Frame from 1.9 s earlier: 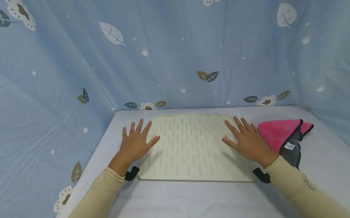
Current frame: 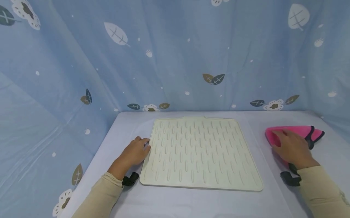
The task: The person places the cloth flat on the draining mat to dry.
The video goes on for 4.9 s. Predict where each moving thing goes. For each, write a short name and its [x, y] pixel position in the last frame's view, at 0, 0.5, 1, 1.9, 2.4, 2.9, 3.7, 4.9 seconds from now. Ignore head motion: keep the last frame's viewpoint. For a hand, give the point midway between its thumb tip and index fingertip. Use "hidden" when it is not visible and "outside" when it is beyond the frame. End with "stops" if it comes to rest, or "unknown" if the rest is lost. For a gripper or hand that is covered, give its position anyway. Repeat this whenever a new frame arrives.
pink and gray cloth: [293, 140] [292, 142] [291, 143] [290, 143] [289, 142] [283, 141] [272, 136] [253, 138]
right hand: [276, 141] [282, 143] [284, 142] [283, 144] [284, 143] [279, 137] [275, 129] [256, 132]

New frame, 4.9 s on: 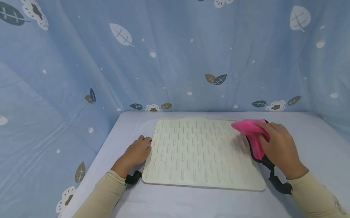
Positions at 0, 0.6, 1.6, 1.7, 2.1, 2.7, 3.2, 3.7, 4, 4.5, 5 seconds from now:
pink and gray cloth: [255, 137] [244, 137] [214, 139] [211, 141] [206, 147] [207, 150] [209, 151] [210, 152] [210, 152] [209, 152] [206, 153]
right hand: [258, 131] [248, 128] [213, 133] [209, 135] [201, 152] [204, 160] [209, 156] [222, 146] [217, 151] [209, 155] [203, 163]

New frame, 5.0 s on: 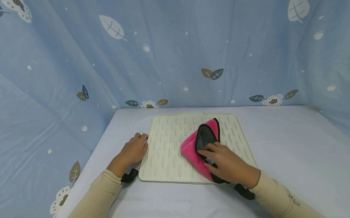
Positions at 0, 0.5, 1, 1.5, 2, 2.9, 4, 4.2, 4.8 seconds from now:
pink and gray cloth: [203, 150] [202, 149] [202, 148] [204, 148] [203, 147] [196, 145] [192, 143] stops
left hand: [146, 140] [145, 140] [184, 132] [201, 133] [193, 134] [168, 140] [161, 140] [160, 140] [163, 139]

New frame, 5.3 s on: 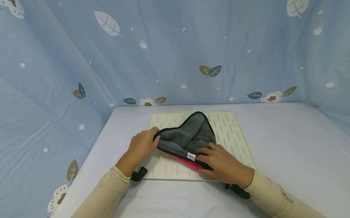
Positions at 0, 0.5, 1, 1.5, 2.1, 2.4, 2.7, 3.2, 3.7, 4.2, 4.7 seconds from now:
pink and gray cloth: [189, 141] [186, 141] [184, 140] [185, 140] [185, 139] [185, 139] [185, 141] [187, 147] stops
left hand: [158, 136] [152, 133] [149, 134] [152, 137] [150, 139] [150, 141] [152, 141] [153, 143] [148, 143] [145, 146] [153, 141]
right hand: [196, 168] [197, 169] [196, 166] [197, 168] [202, 159] [204, 156] [201, 160] [212, 147] [215, 150] [220, 148] [215, 146]

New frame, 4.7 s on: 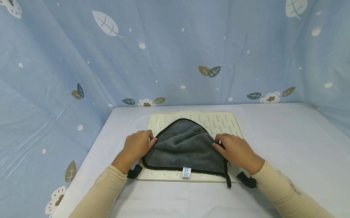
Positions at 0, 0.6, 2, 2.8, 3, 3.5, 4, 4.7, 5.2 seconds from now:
left hand: [152, 142] [143, 142] [155, 142] [154, 139] [154, 138] [156, 140] [158, 141] [152, 134] [153, 136]
right hand: [215, 147] [219, 146] [216, 147] [221, 145] [222, 143] [218, 150] [216, 151] [220, 135] [216, 137]

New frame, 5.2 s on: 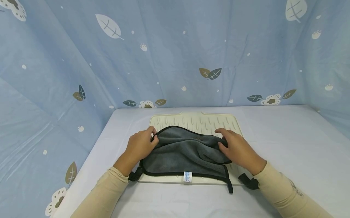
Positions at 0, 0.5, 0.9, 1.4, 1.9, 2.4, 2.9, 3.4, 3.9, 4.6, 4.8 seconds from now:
left hand: [154, 138] [151, 139] [155, 143] [152, 142] [156, 140] [158, 143] [153, 140] [155, 142] [155, 142] [163, 133] [161, 127]
right hand: [217, 138] [221, 137] [222, 141] [221, 141] [220, 139] [224, 143] [224, 134] [221, 124] [220, 126] [219, 128] [220, 125]

